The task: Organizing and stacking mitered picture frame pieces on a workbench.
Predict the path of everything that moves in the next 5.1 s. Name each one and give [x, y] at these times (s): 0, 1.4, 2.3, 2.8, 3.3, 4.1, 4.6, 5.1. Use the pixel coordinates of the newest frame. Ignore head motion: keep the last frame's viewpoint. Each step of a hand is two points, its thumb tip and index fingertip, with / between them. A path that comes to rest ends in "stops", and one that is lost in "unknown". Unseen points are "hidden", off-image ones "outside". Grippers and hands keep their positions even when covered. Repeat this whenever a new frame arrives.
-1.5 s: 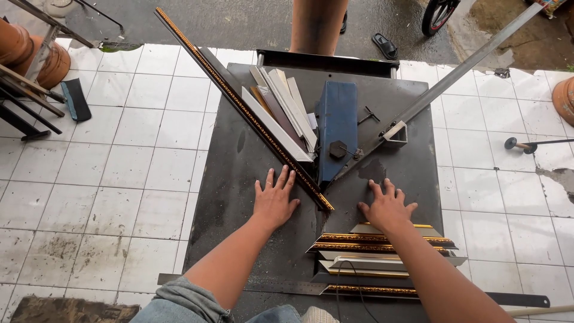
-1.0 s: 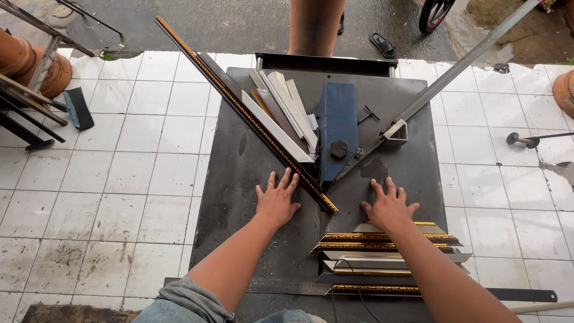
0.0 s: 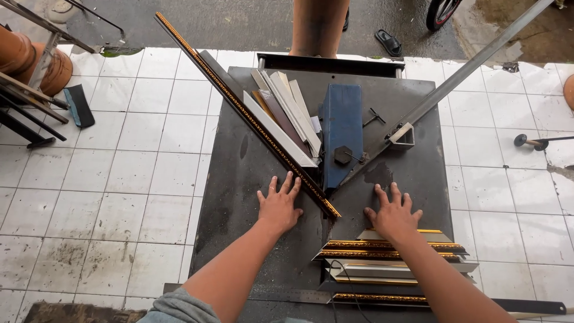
long black and gold molding strip: [248, 116] [242, 107] [243, 130] [244, 126] [244, 126] [244, 126] [244, 126] [239, 128]
small molding offcut scraps: hidden [331, 213] [344, 256] [430, 262] [545, 238] hidden hidden hidden
left hand: [299, 212]/[298, 180] [296, 208]/[297, 177] [281, 220]/[282, 240] [386, 242]/[412, 260] [504, 224]/[500, 225] [467, 202]/[481, 241] [391, 227]/[386, 236] [277, 241]/[280, 242]
right hand: [368, 208]/[378, 187] [324, 220]/[341, 211] [346, 250]/[341, 240] [443, 258]/[425, 244] [564, 238]/[546, 229] [518, 185]/[498, 183] [410, 217]/[398, 212] [300, 245]/[307, 228]

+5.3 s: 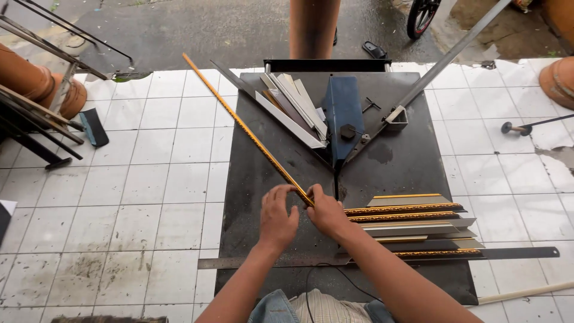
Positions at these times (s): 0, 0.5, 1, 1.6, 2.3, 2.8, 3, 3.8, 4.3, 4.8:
long black and gold molding strip: [249, 131] [253, 209] [286, 230] [297, 219] [300, 215] [300, 216] [301, 214] [294, 210] [296, 220] [235, 248]
left hand: [293, 208]/[294, 190] [285, 205]/[287, 194] [322, 210]/[325, 191] [318, 208]/[318, 193] [321, 205]/[319, 195] [320, 202]/[320, 198] [320, 201]/[319, 197] [317, 193]/[316, 188] [314, 209]/[317, 199] [292, 221]/[304, 203]
right hand: [308, 210]/[309, 198] [385, 173]/[381, 171] [372, 175]/[388, 160] [360, 177]/[366, 159] [358, 165]/[369, 149] [357, 164]/[369, 151] [359, 176]/[357, 161] [372, 173]/[354, 157] [373, 181]/[354, 166] [371, 175]/[365, 170]

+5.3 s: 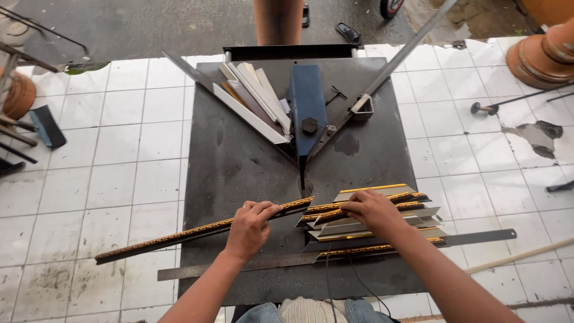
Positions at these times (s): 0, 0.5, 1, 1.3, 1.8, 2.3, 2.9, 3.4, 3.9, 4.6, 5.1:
long black and gold molding strip: [205, 230] [236, 167] [229, 142] [230, 137] [243, 119] [241, 118] [242, 114] [237, 99] [234, 114] [216, 173] [313, 189]
small molding offcut scraps: hidden hidden hidden hidden hidden hidden hidden [304, 162] [304, 162] [324, 182] [437, 172]
left hand: [263, 223]/[280, 208] [281, 196]/[294, 195] [273, 206]/[273, 179] [277, 195]/[275, 167] [278, 191]/[278, 156] [277, 190]/[276, 155] [273, 181]/[277, 152] [274, 163]/[274, 137] [275, 184]/[274, 155] [281, 181]/[279, 174] [330, 193]/[332, 177]
right hand: [349, 213]/[344, 209] [322, 212]/[322, 205] [327, 177]/[329, 170] [349, 171]/[340, 161] [348, 167]/[338, 160] [348, 166]/[337, 159] [349, 168]/[338, 155] [343, 153]/[333, 140] [315, 172]/[322, 167] [309, 183]/[316, 179] [442, 154]/[436, 162]

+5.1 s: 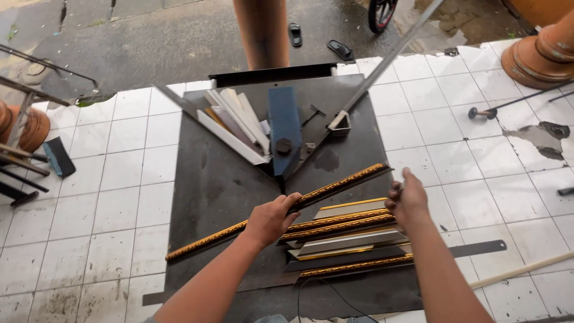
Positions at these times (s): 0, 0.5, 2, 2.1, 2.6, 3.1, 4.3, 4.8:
long black and gold molding strip: [280, 210] [355, 191] [253, 227] [253, 224] [255, 224] [261, 212] [263, 190] [262, 197]
small molding offcut scraps: [397, 188] [455, 167] hidden hidden hidden hidden hidden hidden
left hand: [297, 214]/[299, 197] [373, 188]/[368, 175] [252, 239]/[248, 225] [254, 243]/[249, 222] [254, 235]/[255, 220] [260, 223]/[258, 208] [259, 202]/[262, 194] [259, 210]/[261, 203]
right hand: [407, 169]/[404, 177] [450, 165]/[445, 167] [304, 185]/[308, 180] [301, 191]/[307, 185] [293, 209]/[297, 191] [294, 194]/[297, 171] [312, 171]/[300, 152] [312, 177]/[300, 159]

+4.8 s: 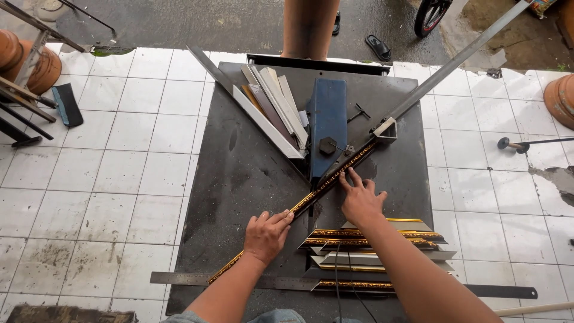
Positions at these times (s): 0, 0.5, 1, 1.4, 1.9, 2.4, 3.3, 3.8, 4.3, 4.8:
long black and gold molding strip: [294, 212] [242, 261] [224, 260] [250, 253] [265, 234] [266, 199] [282, 175] [281, 174] stops
short mitered black and gold frame piece: hidden [351, 185] [352, 205] [373, 257] [377, 259] stops
left hand: [289, 225]/[292, 217] [269, 252]/[275, 236] [248, 261]/[259, 243] [272, 259]/[287, 246] [282, 248]/[300, 242] [268, 240]/[283, 224] [273, 222]/[288, 190] [274, 223]/[287, 188] [275, 223]/[286, 187] [272, 217]/[286, 184]
right hand: [353, 201]/[341, 176] [359, 212]/[349, 191] [351, 218]/[347, 212] [375, 269]/[368, 261] [331, 259]/[333, 241] [318, 225]/[324, 221] [356, 208]/[350, 195] [357, 208]/[350, 195] [356, 209]/[350, 194] [357, 207]/[349, 190]

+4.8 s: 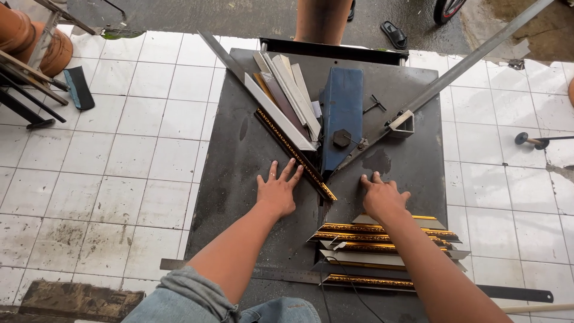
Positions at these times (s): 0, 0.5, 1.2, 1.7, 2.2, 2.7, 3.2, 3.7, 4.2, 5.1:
long black and gold molding strip: [295, 154] [290, 138] [272, 178] [308, 241] [425, 239] [459, 228] [461, 224] [398, 212] [327, 208] [340, 181]
small molding offcut scraps: hidden [330, 184] [335, 208] [386, 249] [540, 251] hidden hidden hidden hidden hidden
left hand: [285, 202]/[300, 168] [291, 190]/[299, 157] [283, 209]/[288, 186] [336, 241]/[334, 234] [429, 247]/[417, 248] [465, 235]/[455, 236] [468, 230]/[461, 222] [387, 235]/[385, 234] [308, 225]/[304, 223] [293, 197]/[282, 168]
right hand: [373, 195]/[364, 177] [372, 186]/[362, 166] [332, 216]/[343, 212] [393, 223]/[376, 229] [559, 241]/[547, 237] [520, 193]/[502, 201] [496, 193]/[496, 203] [414, 194]/[408, 199] [369, 207]/[367, 203] [344, 197]/[351, 177]

